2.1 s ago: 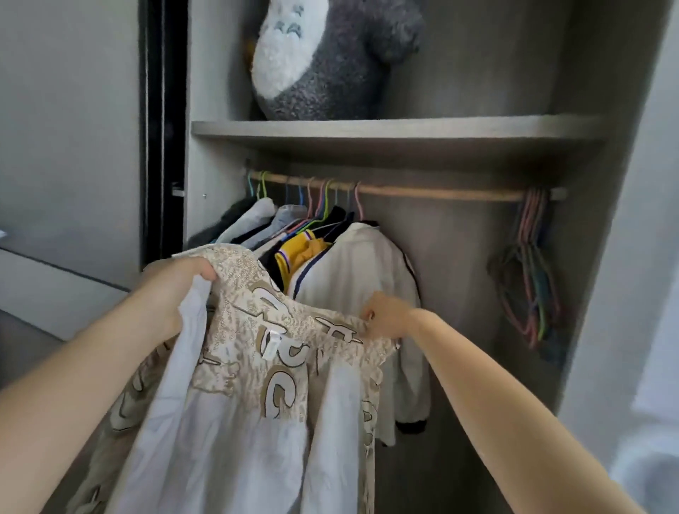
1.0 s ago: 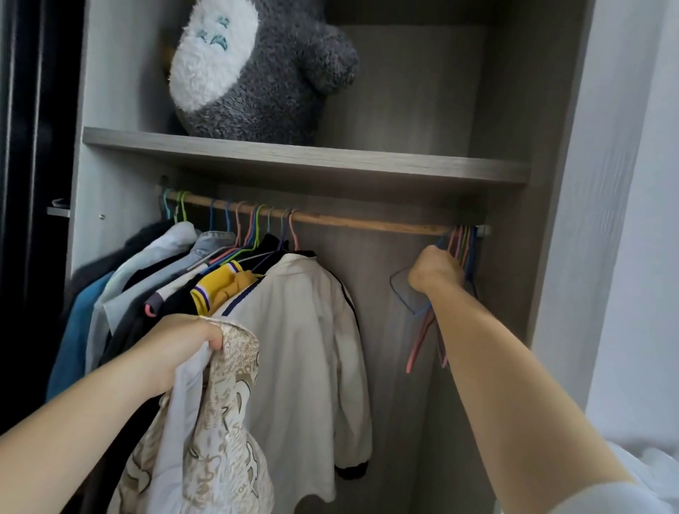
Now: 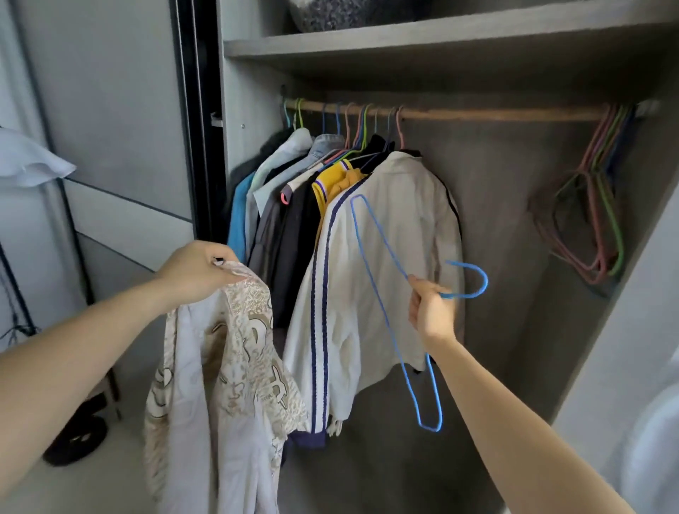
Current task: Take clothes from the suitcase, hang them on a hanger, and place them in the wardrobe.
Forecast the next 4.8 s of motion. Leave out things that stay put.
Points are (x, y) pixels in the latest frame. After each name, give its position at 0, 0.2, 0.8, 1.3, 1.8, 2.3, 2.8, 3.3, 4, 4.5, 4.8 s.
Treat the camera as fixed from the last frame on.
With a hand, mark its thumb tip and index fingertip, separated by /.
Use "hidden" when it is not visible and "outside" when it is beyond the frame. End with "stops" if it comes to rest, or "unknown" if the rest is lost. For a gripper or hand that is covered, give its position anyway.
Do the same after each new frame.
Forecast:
beige letter-print shirt: (228, 387) (202, 412) (146, 459) outside outside outside outside outside outside outside (138, 494)
blue hanger: (408, 302) (370, 325) (218, 370) (162, 411) (79, 442) outside outside outside (55, 333) (133, 309) (187, 315)
left hand: (248, 276)/(242, 276) (219, 273)/(222, 274) (182, 308)/(175, 324) (128, 406)/(107, 398) outside outside outside outside outside outside outside
right hand: (410, 280)/(425, 296) (377, 298)/(406, 316) (208, 342)/(234, 357) (139, 394)/(166, 412) outside/(119, 460) (125, 435)/(138, 433) (163, 382)/(148, 372) (108, 416)/(94, 401) (136, 339)/(169, 352) (150, 332)/(173, 329) (188, 332)/(218, 335)

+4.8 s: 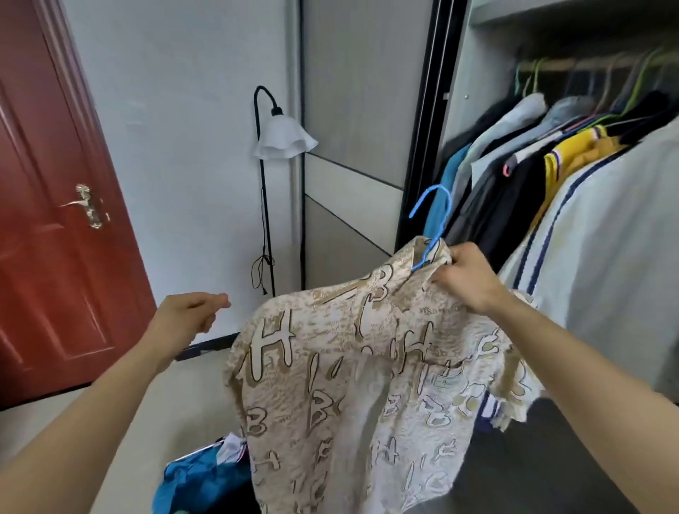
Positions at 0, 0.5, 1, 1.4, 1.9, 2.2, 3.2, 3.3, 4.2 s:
beige letter-print shirt: (371, 382) (456, 403) (619, 483) outside outside outside (677, 257) outside outside
blue hanger: (424, 260) (497, 275) outside outside outside outside outside outside hidden
left hand: (231, 289)/(232, 303) (428, 292)/(422, 300) (596, 349)/(573, 337) outside (607, 172)/(614, 148) (629, 161)/(645, 144) (594, 191)/(596, 167) (572, 215)/(566, 192) (248, 485)/(250, 477)
right hand: (420, 274)/(445, 283) (555, 360)/(558, 346) (664, 368)/outside outside outside outside outside (674, 152)/outside (313, 464)/(316, 445)

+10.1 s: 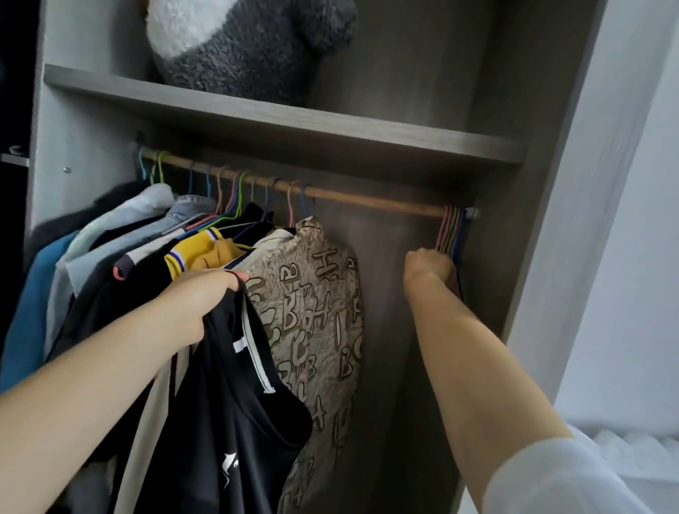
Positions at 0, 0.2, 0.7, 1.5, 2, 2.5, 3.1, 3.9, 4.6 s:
black graphic sweatshirt: (228, 413) (212, 404) (185, 420) outside outside outside hidden hidden hidden
pink hanger: hidden (440, 245) (384, 269) (211, 351) outside outside hidden hidden hidden
left hand: (246, 282)/(249, 271) (227, 287)/(240, 276) (177, 301)/(193, 286) outside outside unknown
right hand: (430, 270)/(422, 271) (430, 258)/(424, 258) (380, 246)/(384, 250) (259, 314)/(271, 333) outside outside outside outside unknown

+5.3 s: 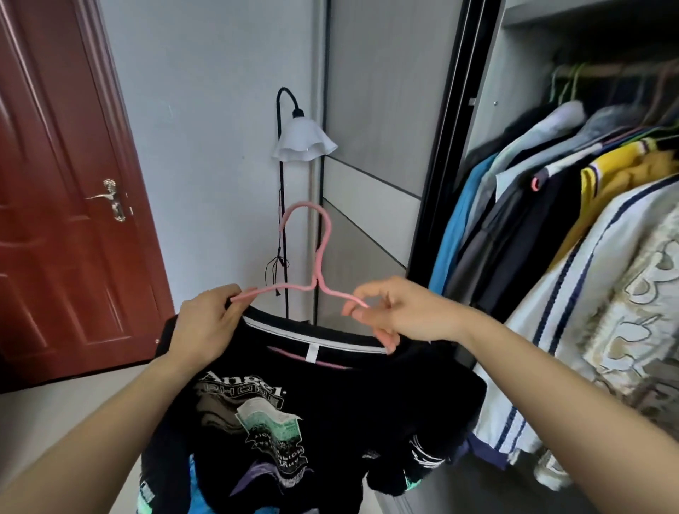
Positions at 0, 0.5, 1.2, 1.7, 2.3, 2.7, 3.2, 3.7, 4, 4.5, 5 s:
black graphic sweatshirt: (302, 419) (399, 490) outside outside outside outside outside stops
pink hanger: (316, 291) (373, 358) outside outside outside outside outside stops
black jersey with white sleeves and red trim: (280, 457) (280, 457) (280, 457) (280, 457) (280, 457) (280, 457) (280, 457) (280, 457) (280, 457) (280, 457) (282, 474)
left hand: (254, 287)/(234, 315) (339, 353)/(325, 349) outside outside outside outside (554, 238)/(563, 215) (290, 375)/(293, 361) (225, 460)/(225, 447) outside/(273, 510) (295, 498)/(288, 485)
right hand: (354, 312)/(348, 318) (404, 384)/(411, 397) outside outside outside outside (635, 182)/(656, 163) (353, 371)/(363, 351) (301, 442)/(310, 425) (298, 510)/(299, 502) (304, 481)/(302, 475)

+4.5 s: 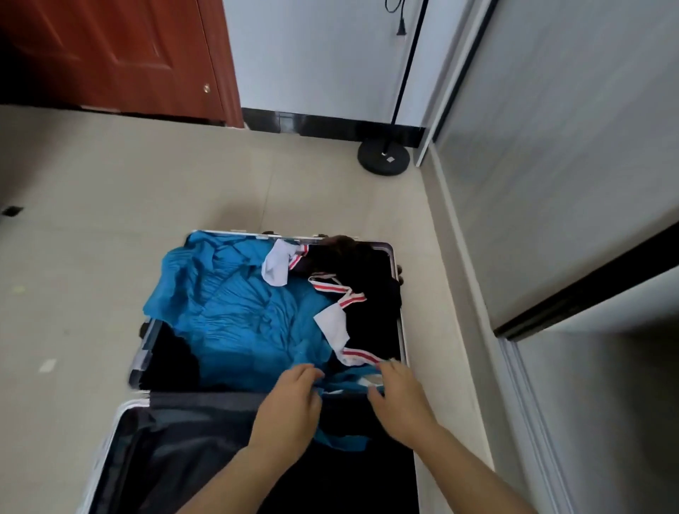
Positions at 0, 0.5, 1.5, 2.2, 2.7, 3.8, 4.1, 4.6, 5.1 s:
black jersey with white sleeves and red trim: (350, 302) (350, 306) (338, 247) hidden hidden hidden hidden hidden hidden
left hand: (316, 385)/(324, 367) (358, 351)/(351, 330) outside unknown
right hand: (368, 383)/(372, 369) (376, 333)/(374, 324) (404, 247)/(395, 201) unknown

